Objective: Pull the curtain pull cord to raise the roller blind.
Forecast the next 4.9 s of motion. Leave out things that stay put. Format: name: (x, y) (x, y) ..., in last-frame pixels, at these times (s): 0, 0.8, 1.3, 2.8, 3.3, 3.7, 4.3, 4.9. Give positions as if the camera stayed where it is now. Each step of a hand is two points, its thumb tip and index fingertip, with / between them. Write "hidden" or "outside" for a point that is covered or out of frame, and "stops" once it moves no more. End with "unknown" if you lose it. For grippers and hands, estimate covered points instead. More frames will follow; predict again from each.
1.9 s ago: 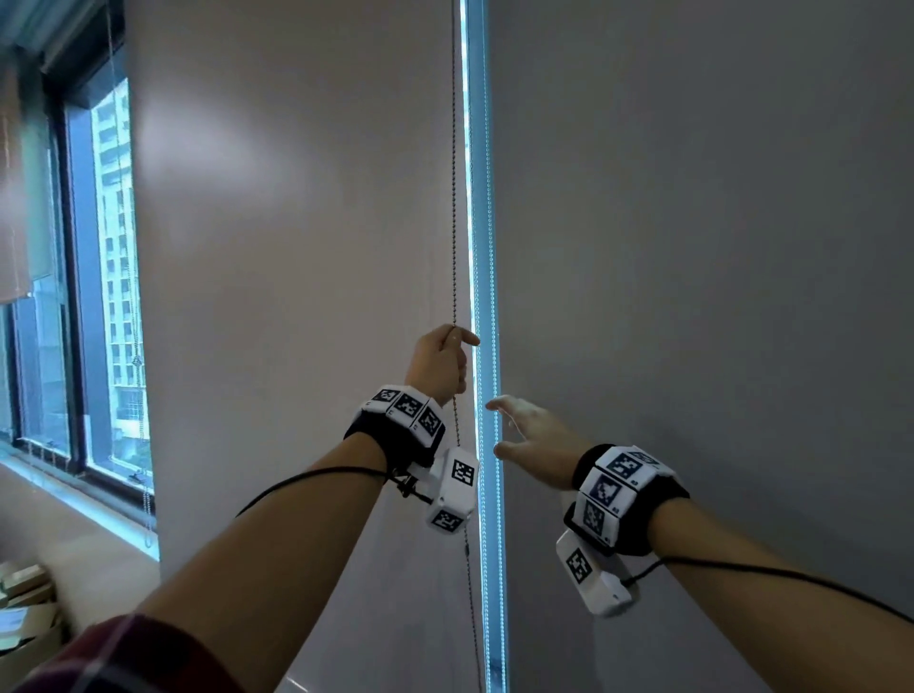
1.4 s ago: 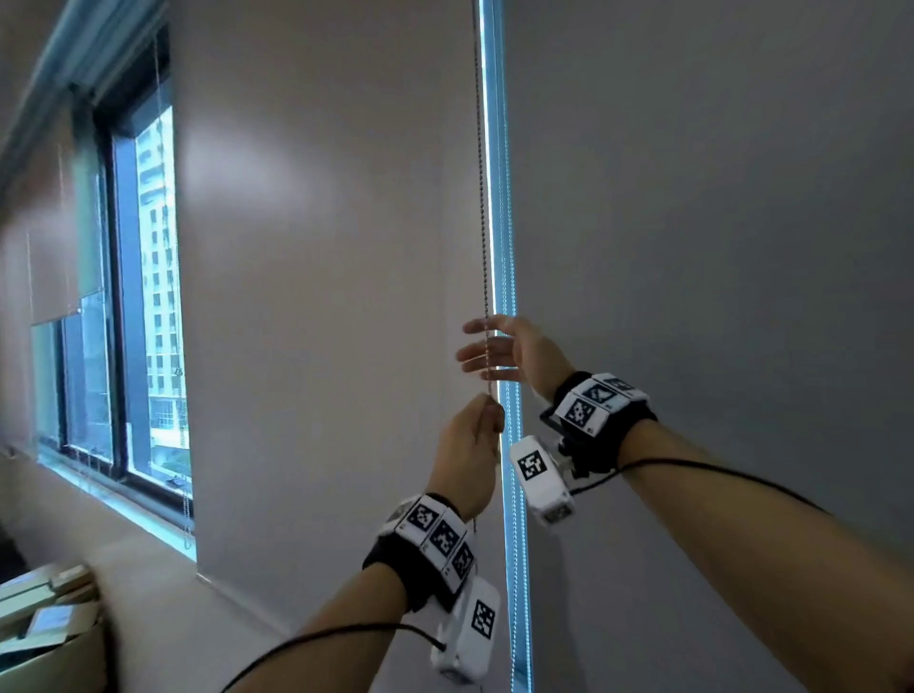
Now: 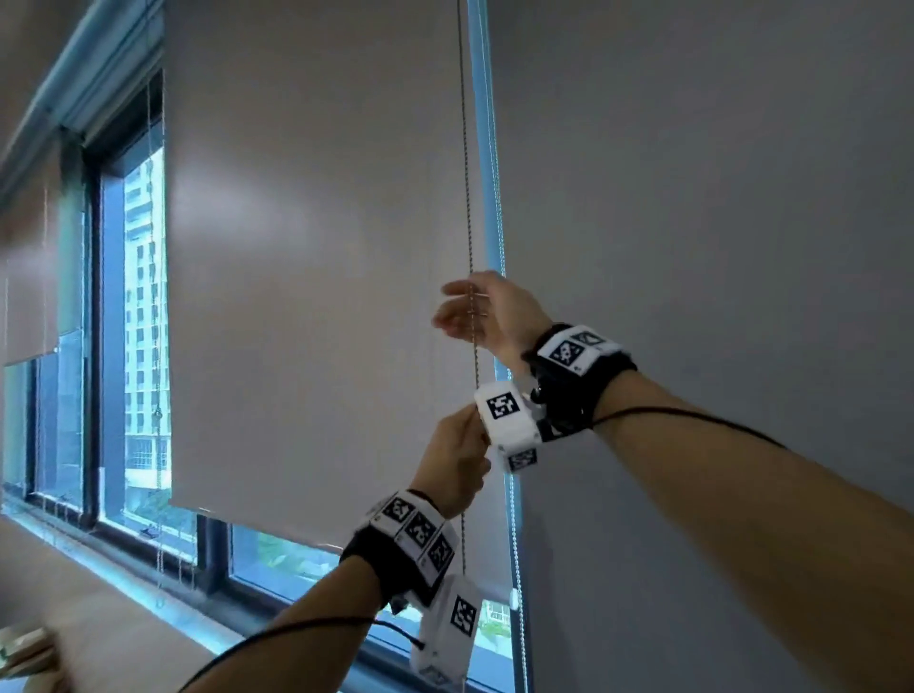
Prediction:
metal bead chain pull cord loop: (476, 393) (479, 320) (447, 309) (501, 253) (456, 196) (482, 96) (462, 128) (444, 52)
gray-brown roller blind: (328, 272) (333, 171) (328, 69) outside outside outside outside outside
left hand: (489, 429)/(497, 439) (483, 315)/(497, 332) (436, 185)/(461, 199) (510, 263)/(521, 281) (454, 22)/(473, 64) (477, 63)/(506, 77) (436, 52)/(468, 85) (440, 17)/(469, 27)
right hand: (478, 279)/(450, 298) (490, 315)/(463, 315) (441, 366)/(447, 405) (513, 78)/(483, 112) (449, 221)/(458, 257) (517, 80)/(473, 100) (460, 134)/(445, 165) (497, 22)/(452, 50)

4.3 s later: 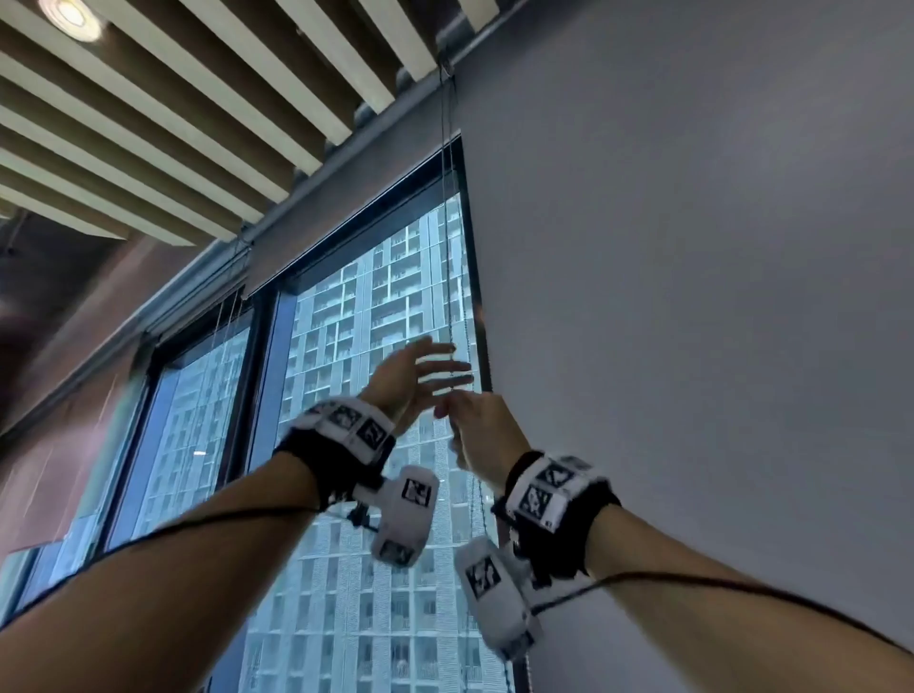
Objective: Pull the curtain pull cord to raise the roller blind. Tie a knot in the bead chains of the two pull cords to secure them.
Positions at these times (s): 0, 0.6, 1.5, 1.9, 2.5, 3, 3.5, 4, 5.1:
metal bead chain pull cord loop: (451, 393) (438, 340) (416, 498) (462, 514) (505, 638) (505, 681) (466, 552) (431, 547) (450, 565)
gray-brown roller blind: (354, 186) (357, 167) (313, 243) (313, 243) hidden hidden hidden hidden hidden
left hand: (432, 340)/(457, 355) (435, 317)/(455, 326) (417, 502)/(438, 520) (458, 532)/(458, 564) (506, 654)/(514, 646) outside (459, 613)/(520, 565) (433, 587)/(456, 488) (469, 589)/(473, 577)
right hand: (451, 394)/(438, 421) (473, 327)/(443, 342) (469, 452)/(461, 469) (455, 475)/(448, 488) (488, 654)/(492, 681) (527, 689)/outside (494, 541)/(487, 560) (459, 567)/(469, 603) (460, 568)/(464, 605)

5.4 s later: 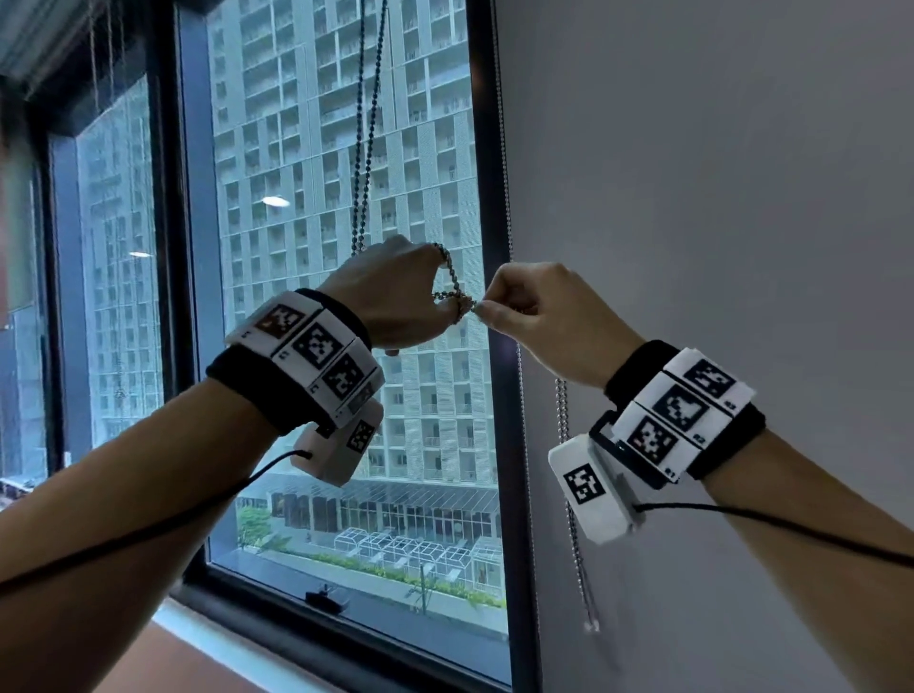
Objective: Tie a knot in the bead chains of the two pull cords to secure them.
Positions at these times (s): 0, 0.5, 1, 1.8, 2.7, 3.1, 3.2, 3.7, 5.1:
metal bead chain pull cord loop: (460, 296) (463, 306) (462, 293) (446, 289) (451, 305) (460, 282) (459, 284) (472, 269) (472, 299)
left hand: (474, 295)/(452, 255) (480, 309)/(456, 274) (484, 307)/(463, 303) (480, 308)/(468, 316) (462, 308)/(460, 263) (483, 303)/(469, 310) (479, 303)/(471, 314) (464, 298)/(487, 308) (484, 302)/(480, 293)
right hand: (473, 304)/(486, 318) (478, 309)/(477, 318) (453, 273)/(463, 285) (447, 273)/(442, 286) (475, 317)/(505, 354) (456, 271)/(465, 279) (455, 273)/(462, 282) (466, 276)/(468, 303) (458, 300)/(446, 284)

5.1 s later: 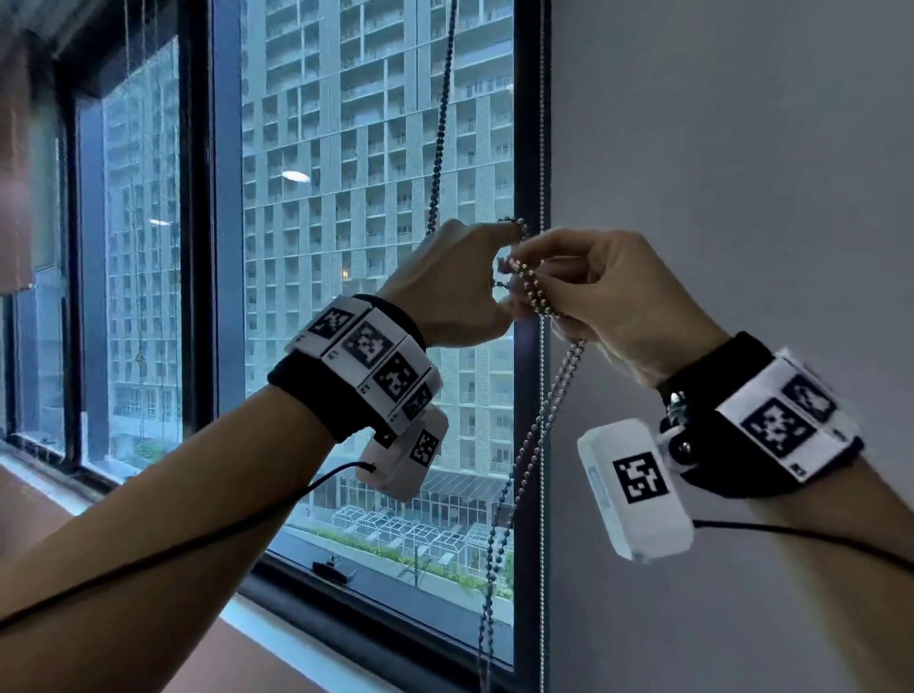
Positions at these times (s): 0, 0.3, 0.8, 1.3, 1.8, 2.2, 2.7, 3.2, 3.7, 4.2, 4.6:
metal bead chain pull cord loop: (524, 279) (525, 280) (523, 282) (537, 286) (554, 286) (568, 292) (557, 287) (554, 276) (556, 284) (553, 301) (492, 329)
left hand: (535, 283)/(528, 274) (524, 286)/(527, 265) (530, 294)/(534, 263) (534, 297)/(563, 229) (538, 287)/(570, 225) (550, 288)/(569, 213) (537, 289)/(565, 194) (532, 300)/(561, 219) (524, 308)/(563, 218) (533, 339)/(585, 259) (494, 340)/(540, 251)
right hand: (512, 279)/(502, 261) (511, 275)/(502, 263) (510, 261)/(539, 284) (516, 260)/(511, 267) (538, 260)/(538, 277) (585, 276)/(582, 282) (572, 246)/(559, 263) (619, 253)/(622, 239) (658, 221)/(666, 229) (642, 210)/(616, 196) (532, 381)/(547, 441)

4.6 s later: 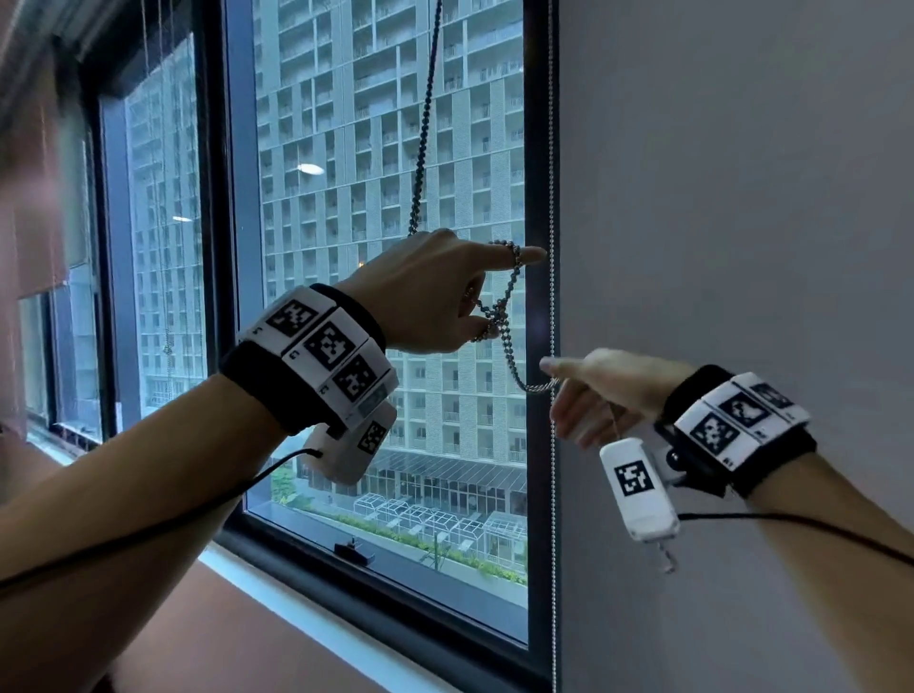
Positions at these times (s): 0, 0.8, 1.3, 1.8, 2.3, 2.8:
metal bead chain pull cord loop: (500, 314) (495, 323) (483, 319) (485, 339) (397, 407) (388, 400)
left hand: (501, 324)/(545, 235) (491, 317)/(517, 300) (426, 272)/(430, 268) (372, 278)/(398, 260) (444, 315)/(445, 324) (457, 346)/(451, 296)
right hand: (541, 365)/(556, 423) (501, 329)/(484, 352) (523, 315)/(512, 352) (532, 354)/(536, 394) (510, 365)/(498, 375) (454, 348)/(463, 292)

